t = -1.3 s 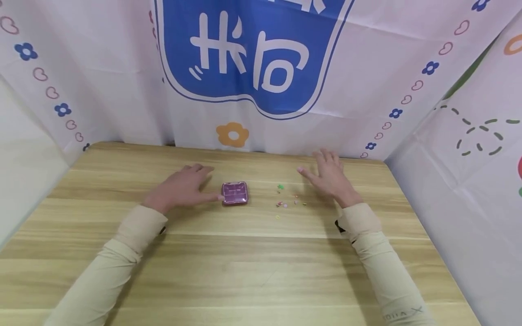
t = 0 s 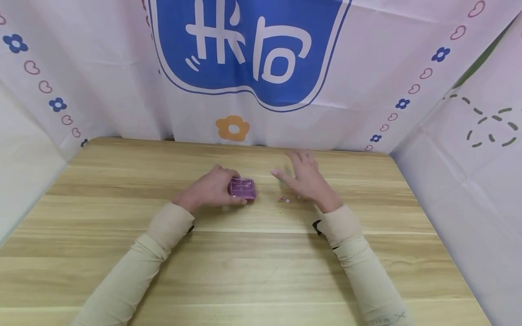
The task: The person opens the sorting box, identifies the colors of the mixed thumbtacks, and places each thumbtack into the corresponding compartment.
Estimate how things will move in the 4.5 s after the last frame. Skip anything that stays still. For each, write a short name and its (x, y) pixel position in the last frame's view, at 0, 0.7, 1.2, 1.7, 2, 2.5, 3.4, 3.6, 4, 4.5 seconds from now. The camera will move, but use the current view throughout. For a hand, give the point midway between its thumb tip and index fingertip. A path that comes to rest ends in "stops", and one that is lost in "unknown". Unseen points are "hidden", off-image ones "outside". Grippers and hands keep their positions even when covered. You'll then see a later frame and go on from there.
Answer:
purple sorting box with clear lid: (242, 188) (244, 181) (246, 180) (250, 184) (249, 185) (250, 187) (249, 189) (250, 191) (250, 193) (253, 200)
left hand: (235, 190) (238, 182) (239, 179) (246, 186) (247, 188) (249, 192) (244, 188) (244, 189) (243, 191) (245, 198)
right hand: (272, 161) (244, 185) (243, 185) (246, 190) (248, 191) (249, 195) (254, 189) (257, 184) (257, 183) (264, 183)

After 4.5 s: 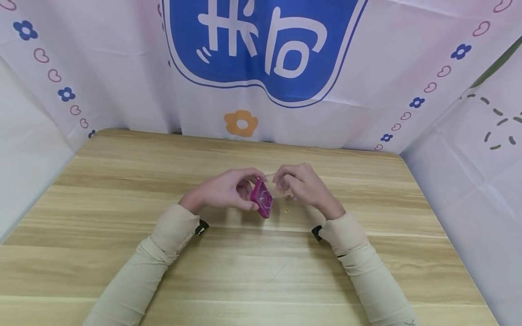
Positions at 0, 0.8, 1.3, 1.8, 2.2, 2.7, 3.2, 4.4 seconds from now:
purple sorting box with clear lid: (262, 197) (255, 176) (255, 185) (251, 189) stops
left hand: (254, 195) (247, 172) (241, 188) (236, 190) stops
right hand: (273, 180) (265, 173) (251, 192) (246, 197) (250, 196) (250, 197) (270, 181) (302, 189)

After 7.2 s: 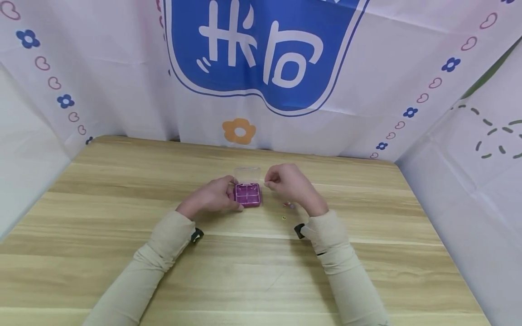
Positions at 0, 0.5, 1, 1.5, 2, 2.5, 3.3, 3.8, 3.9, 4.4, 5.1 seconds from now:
pink thumbtack: (266, 183) (247, 185) (241, 190) stops
pink thumbtack: (286, 203) (286, 203) (286, 203) (286, 203) (286, 203) (286, 203) (286, 203) (286, 203) (286, 203) (284, 202) (282, 182)
right hand: (259, 184) (242, 187) (236, 190) stops

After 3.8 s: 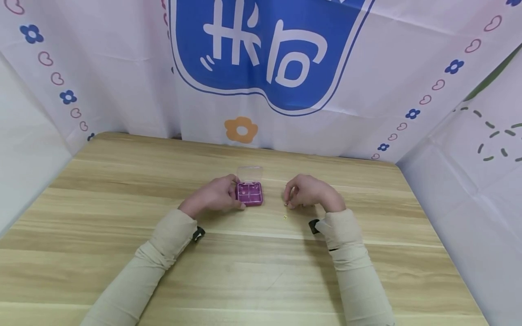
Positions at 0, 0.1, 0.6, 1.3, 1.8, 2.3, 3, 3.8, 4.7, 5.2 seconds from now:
pink thumbtack: (286, 203) (286, 203) (285, 201) (284, 181) (271, 178) (253, 183) (243, 187) (243, 186) hidden hidden
right hand: (281, 204) (281, 204) (279, 199) (279, 184) (265, 180) (247, 184) (237, 189) (237, 185) (244, 181) (262, 178)

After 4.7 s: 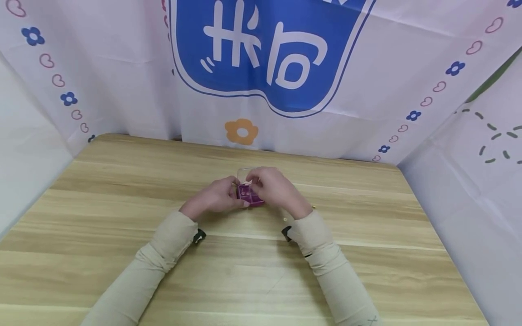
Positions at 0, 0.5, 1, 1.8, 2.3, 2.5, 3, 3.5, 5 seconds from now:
green thumbtack: (288, 187) (288, 187) (288, 187) (288, 186) (287, 187) (287, 187) (288, 181) (284, 178) (258, 187)
right hand: (244, 183) (262, 179) (277, 176) (279, 186) (280, 188) (280, 187) (282, 182) (278, 181) (251, 190)

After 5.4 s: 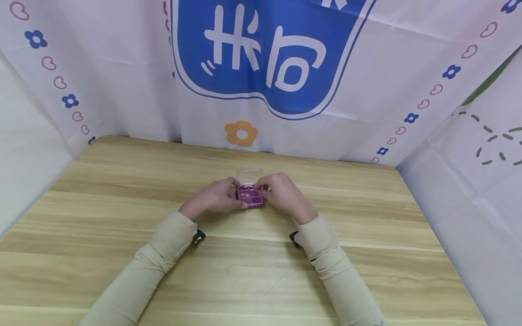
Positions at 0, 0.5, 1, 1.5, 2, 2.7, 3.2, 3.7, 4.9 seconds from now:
green thumbtack: hidden hidden hidden (289, 189) (289, 188) (290, 189) (289, 185) (287, 182) (269, 184)
right hand: (250, 191) (251, 191) (265, 185) (276, 183) (282, 188) (283, 190) (283, 185) (280, 182) (263, 185)

